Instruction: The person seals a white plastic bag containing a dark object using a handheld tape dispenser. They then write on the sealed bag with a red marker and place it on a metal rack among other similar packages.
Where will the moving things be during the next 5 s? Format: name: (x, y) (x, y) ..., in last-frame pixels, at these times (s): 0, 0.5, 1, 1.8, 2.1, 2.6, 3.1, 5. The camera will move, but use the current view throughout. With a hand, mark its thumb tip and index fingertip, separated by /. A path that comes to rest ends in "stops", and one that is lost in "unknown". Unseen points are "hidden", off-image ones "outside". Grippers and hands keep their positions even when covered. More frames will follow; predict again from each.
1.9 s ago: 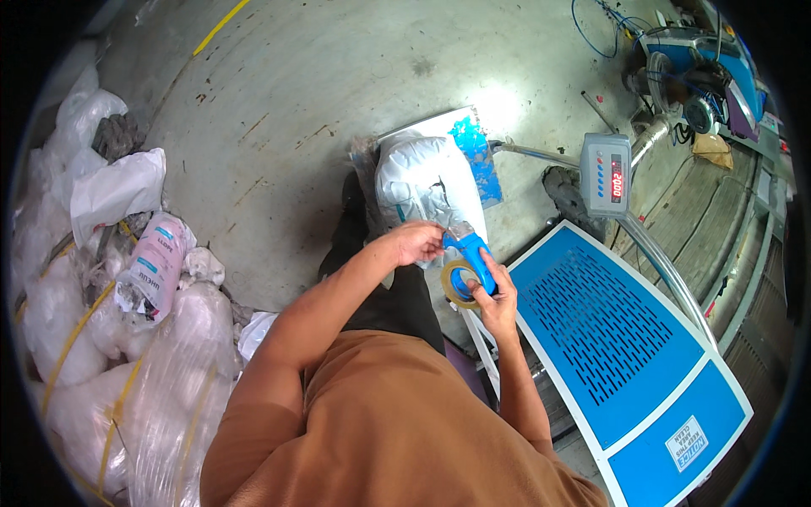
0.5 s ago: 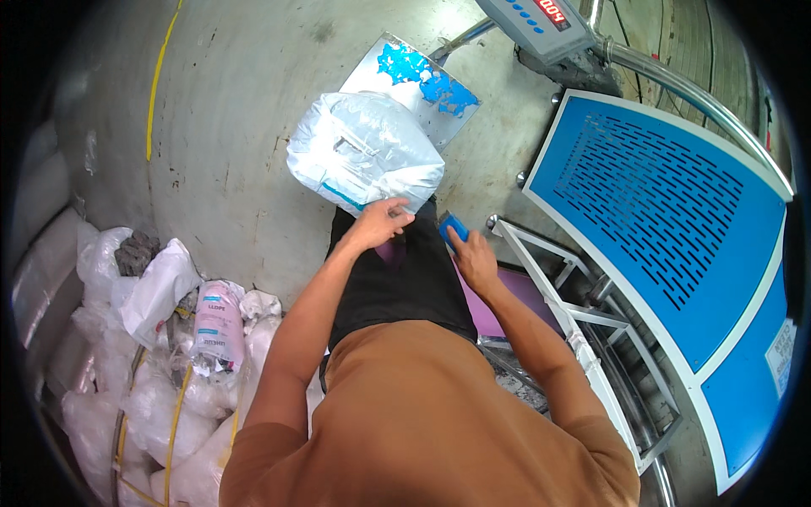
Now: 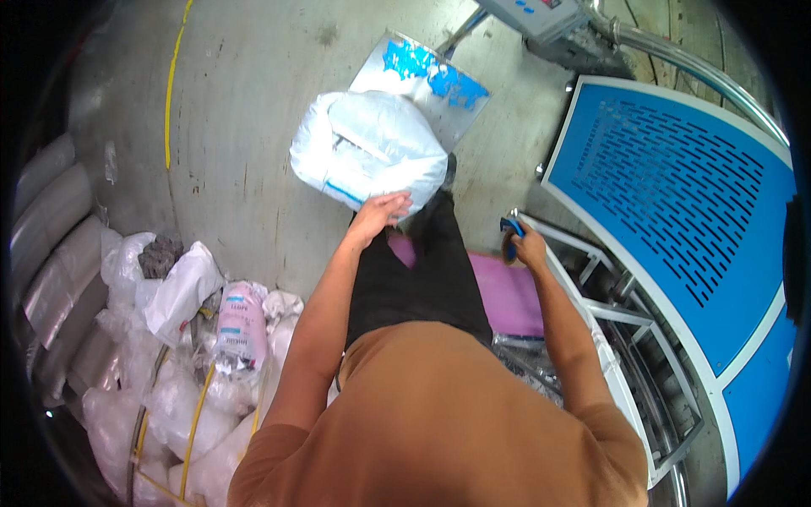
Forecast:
blue tape dispenser with tape roll: (511, 238) (464, 229) (413, 239) (375, 207) (417, 237) (454, 228) (499, 243) (390, 313)
left hand: (402, 199)/(408, 198) (348, 213)/(356, 215) (375, 200)/(397, 222) (307, 137)/(296, 130) (314, 159)/(297, 140) (417, 227)/(417, 217) (442, 222)/(428, 198) (342, 239)/(349, 236)
right hand: (514, 238)/(515, 227) (481, 225)/(470, 217) (426, 249)/(422, 209) (398, 244)/(372, 209) (433, 270)/(413, 237) (465, 250)/(454, 229) (497, 255)/(498, 242) (399, 331)/(397, 309)

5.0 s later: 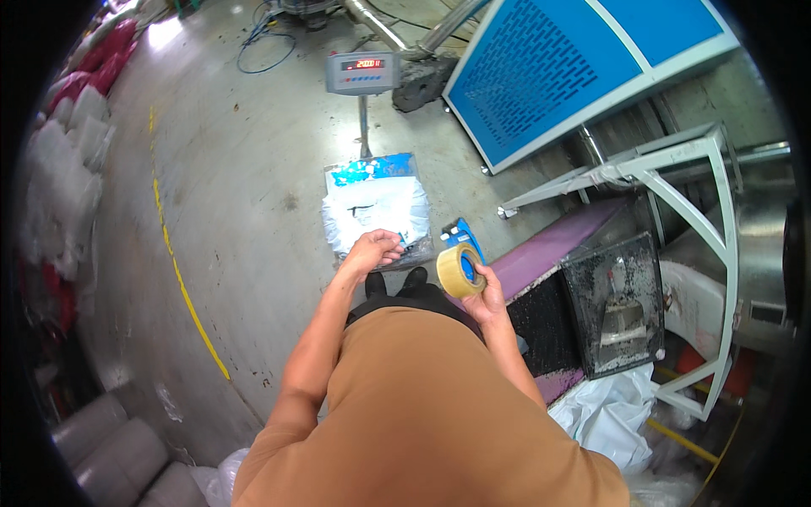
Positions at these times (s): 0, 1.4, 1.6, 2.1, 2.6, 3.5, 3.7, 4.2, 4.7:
blue tape dispenser with tape roll: (461, 260) (387, 247) (368, 249) (335, 254) (352, 282) (370, 284) (376, 309) (391, 323) (405, 335)
left hand: (395, 239)/(399, 241) (356, 215)/(362, 229) (342, 214)/(349, 228) (328, 232)/(335, 239) (331, 191)/(335, 195) (367, 216)/(360, 188) (367, 215)/(360, 185) (364, 217)/(357, 186) (362, 285)/(367, 269)
right hand: (477, 264)/(463, 256) (403, 255)/(396, 246) (381, 254)/(379, 243) (336, 273)/(357, 242) (348, 311)/(356, 277) (365, 314)/(373, 285) (371, 333)/(380, 305) (379, 320)/(381, 318) (413, 344)/(410, 339)

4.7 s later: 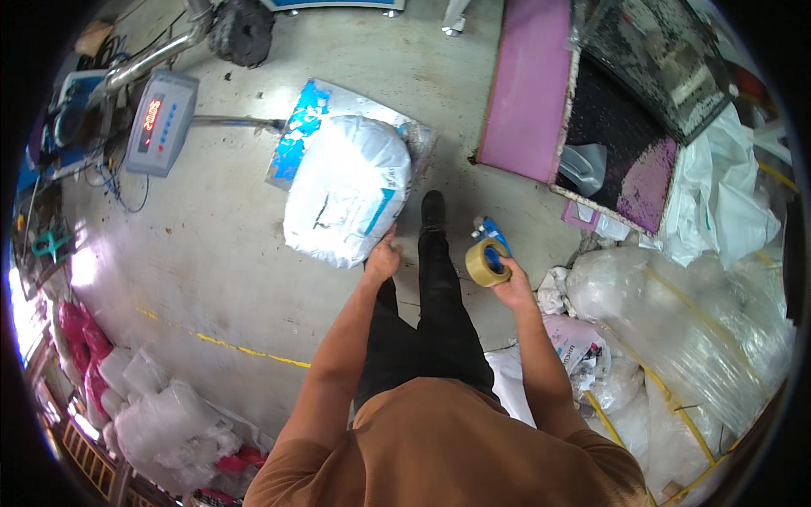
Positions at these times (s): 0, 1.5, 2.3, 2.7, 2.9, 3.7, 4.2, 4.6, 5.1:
blue tape dispenser with tape roll: (488, 255) (397, 282) (388, 284) (390, 294) (379, 293) (336, 88) (441, 119) (450, 212) (387, 289)
left hand: (407, 249)/(396, 228) (369, 105)/(360, 83) (388, 299)/(380, 293) (379, 305)/(368, 299) (393, 314)/(385, 299) (392, 280)/(358, 244) (384, 281)/(355, 246) (376, 277)/(353, 244) (383, 294)/(375, 290)
right hand: (503, 259)/(496, 253) (404, 292)/(418, 266) (398, 295)/(405, 274) (381, 292)/(373, 285) (362, 291)/(363, 286) (347, 82)/(344, 74) (454, 127)/(463, 89) (454, 225)/(464, 208) (382, 305)/(393, 299)

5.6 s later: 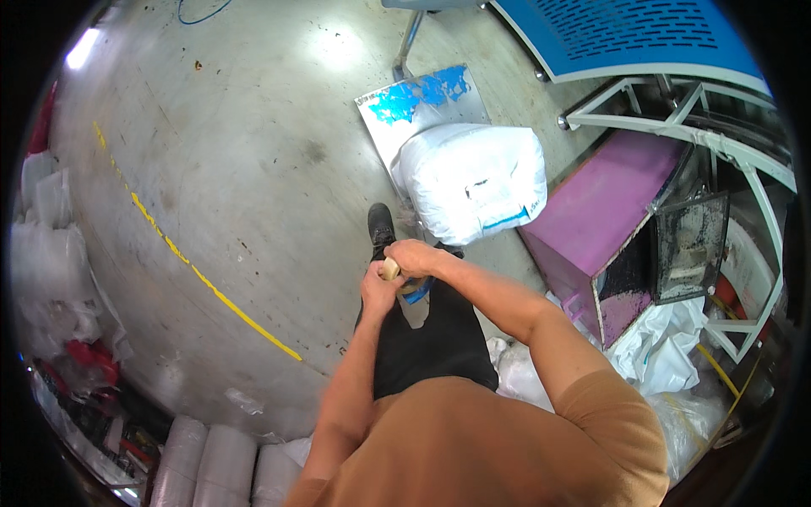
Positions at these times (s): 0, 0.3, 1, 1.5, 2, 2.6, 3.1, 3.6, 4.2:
blue tape dispenser with tape roll: (404, 281) (375, 233) (516, 104) (566, 186) (548, 264) (533, 275) (528, 279) (555, 267) (566, 253)
left hand: (400, 277)/(387, 271) (454, 271)/(448, 250) (455, 272)/(450, 228) (446, 267)/(443, 225) (470, 245)/(462, 216) (533, 201)/(527, 142) (511, 227)/(521, 209) (460, 280)/(450, 279) (530, 213)/(529, 219)
right hand: (398, 265)/(393, 254) (367, 220)/(366, 216) (508, 105)/(511, 101) (556, 194)/(579, 179) (520, 271)/(532, 251) (509, 260)/(496, 254) (525, 282)/(522, 268) (559, 271)/(543, 268) (560, 277)/(574, 249)

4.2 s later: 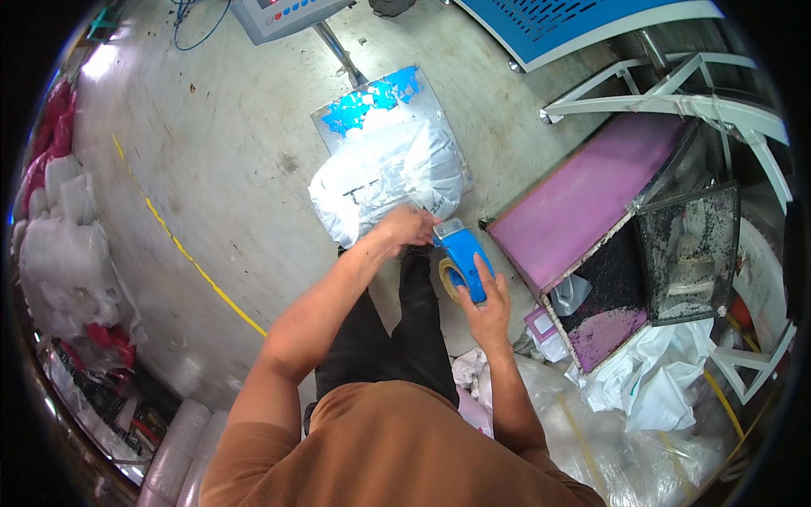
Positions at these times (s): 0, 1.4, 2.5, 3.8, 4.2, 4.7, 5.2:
blue tape dispenser with tape roll: (461, 262) (457, 247) (536, 335) (538, 326) stops
filled white plastic bag: (388, 180) (388, 180) (388, 180) (389, 188) (392, 191) (404, 212) (403, 203)
left hand: (433, 216)/(438, 223) (423, 147)/(391, 120) (439, 233)/(435, 203) (338, 171)/(318, 173) (324, 209)/(317, 210) (348, 240)/(374, 233) (342, 185)/(353, 196)
right hand: (463, 291)/(479, 258) (457, 275)/(453, 250) (523, 334)/(524, 323) (430, 134)/(462, 135) (421, 127)/(434, 134) (448, 182)/(467, 179) (439, 269)/(435, 265)

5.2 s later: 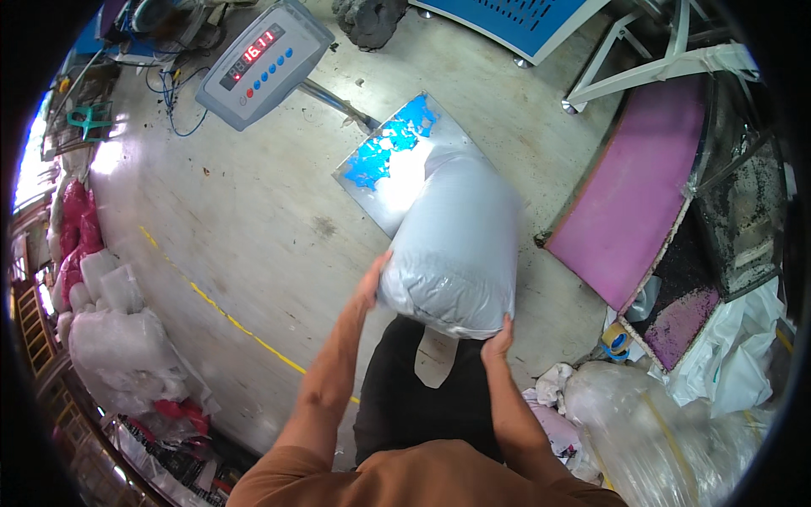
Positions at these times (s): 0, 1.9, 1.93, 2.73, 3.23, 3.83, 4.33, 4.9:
filled white plastic bag: (454, 247) (420, 168) stops
left hand: (386, 250)/(400, 255) (357, 402)/(352, 402) (364, 414)/(357, 413) (382, 454)/(383, 451) (354, 425)/(355, 422) (397, 412)/(396, 407) (507, 322)/(503, 317) (665, 271)/(662, 267)
right hand: (507, 311)/(502, 305) (523, 440)/(523, 437) (524, 441)/(524, 438) (504, 458)/(505, 448) (487, 490)/(487, 483) (572, 418)/(571, 416) (576, 387)/(573, 382) (497, 374)/(487, 372)

